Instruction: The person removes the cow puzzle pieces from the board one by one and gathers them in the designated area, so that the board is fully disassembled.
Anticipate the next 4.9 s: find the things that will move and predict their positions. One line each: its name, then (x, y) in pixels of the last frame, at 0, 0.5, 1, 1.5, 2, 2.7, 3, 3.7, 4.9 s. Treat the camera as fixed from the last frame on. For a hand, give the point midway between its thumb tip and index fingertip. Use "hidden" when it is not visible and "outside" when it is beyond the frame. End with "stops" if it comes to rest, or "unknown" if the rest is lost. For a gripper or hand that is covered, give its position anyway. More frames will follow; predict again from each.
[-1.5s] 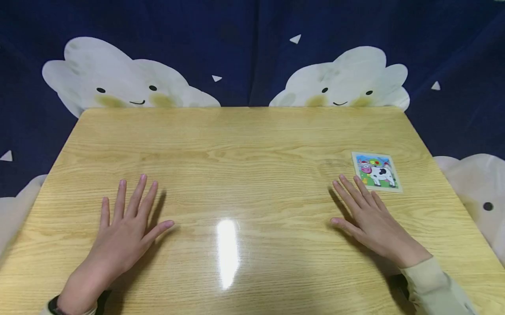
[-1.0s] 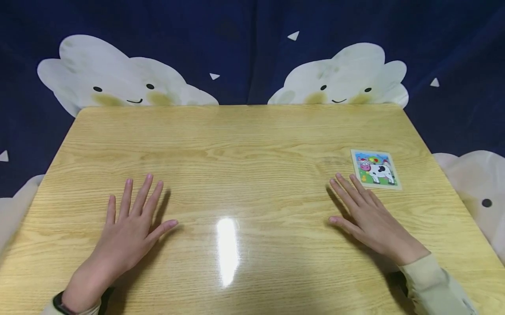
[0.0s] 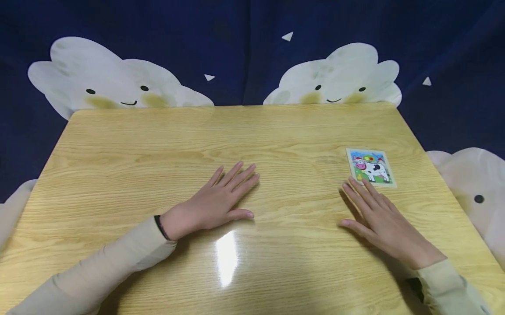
square cow puzzle board: (371, 167) (371, 167) (371, 167) (371, 167) (371, 166) (365, 167) (359, 168) (338, 170) hidden
left hand: (259, 195) (309, 197) (346, 198) (358, 196) unknown

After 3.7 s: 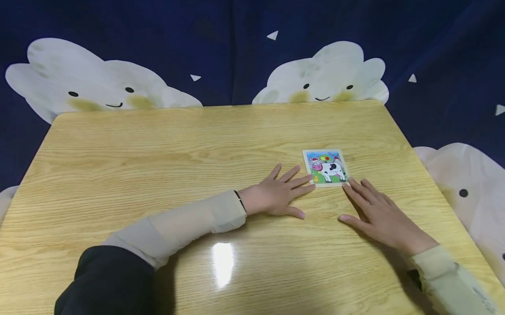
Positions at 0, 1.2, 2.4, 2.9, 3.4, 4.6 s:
square cow puzzle board: (326, 168) hidden hidden hidden (250, 177) (250, 177)

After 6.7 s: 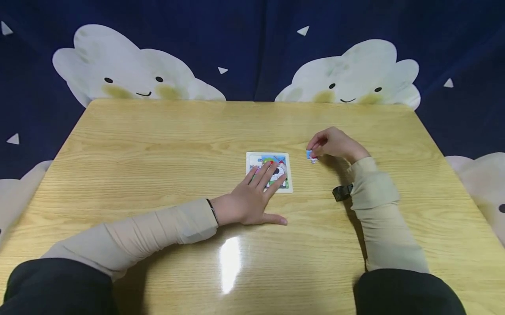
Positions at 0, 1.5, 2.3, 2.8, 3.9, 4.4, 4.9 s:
blue puzzle piece with colorful trees: (268, 161) (268, 161) (269, 161) (274, 154) (331, 155) stops
right hand: (311, 152) (268, 156) (268, 154) (276, 151) (332, 152) (332, 153) (324, 148)

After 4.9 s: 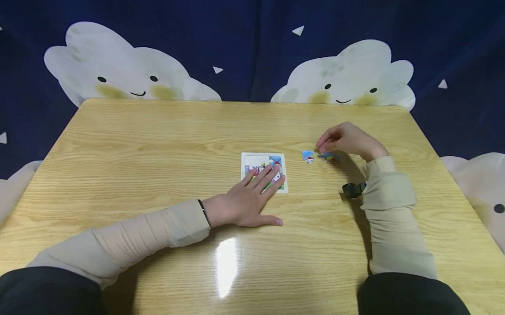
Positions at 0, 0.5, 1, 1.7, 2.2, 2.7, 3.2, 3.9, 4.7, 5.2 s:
blue puzzle piece with windmill: (275, 160) (275, 160) (275, 160) (275, 160) (279, 156) (321, 149) (354, 157) stops
right hand: (320, 148) (285, 154) (282, 154) (280, 155) (284, 153) (325, 145) (357, 154) (357, 154) (302, 152) (257, 162)

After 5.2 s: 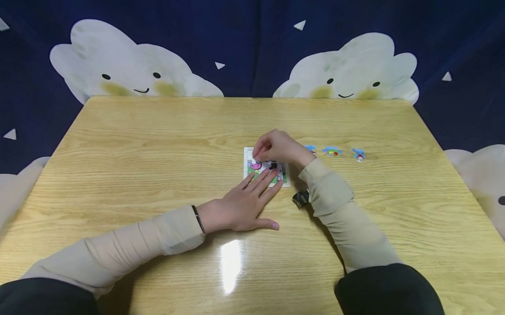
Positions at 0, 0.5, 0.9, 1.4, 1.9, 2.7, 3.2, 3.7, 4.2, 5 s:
puzzle piece with pink cow snout: (256, 165) (256, 165) (256, 164) (264, 160) (291, 163) (312, 165) stops
right hand: (259, 157) (259, 158) (259, 160) (266, 156) (293, 159) (316, 162) (317, 162) (297, 158) (270, 157) (268, 155)

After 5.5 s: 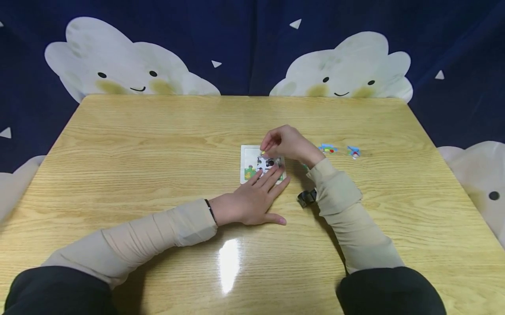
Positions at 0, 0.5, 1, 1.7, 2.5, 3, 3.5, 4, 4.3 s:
white cow body puzzle piece: (264, 161) (270, 160) (303, 161) (329, 165) (329, 170) (329, 170) hidden hidden hidden
right hand: (265, 154) (273, 153) (305, 153) (330, 159) (323, 158) (288, 157) (281, 158) stops

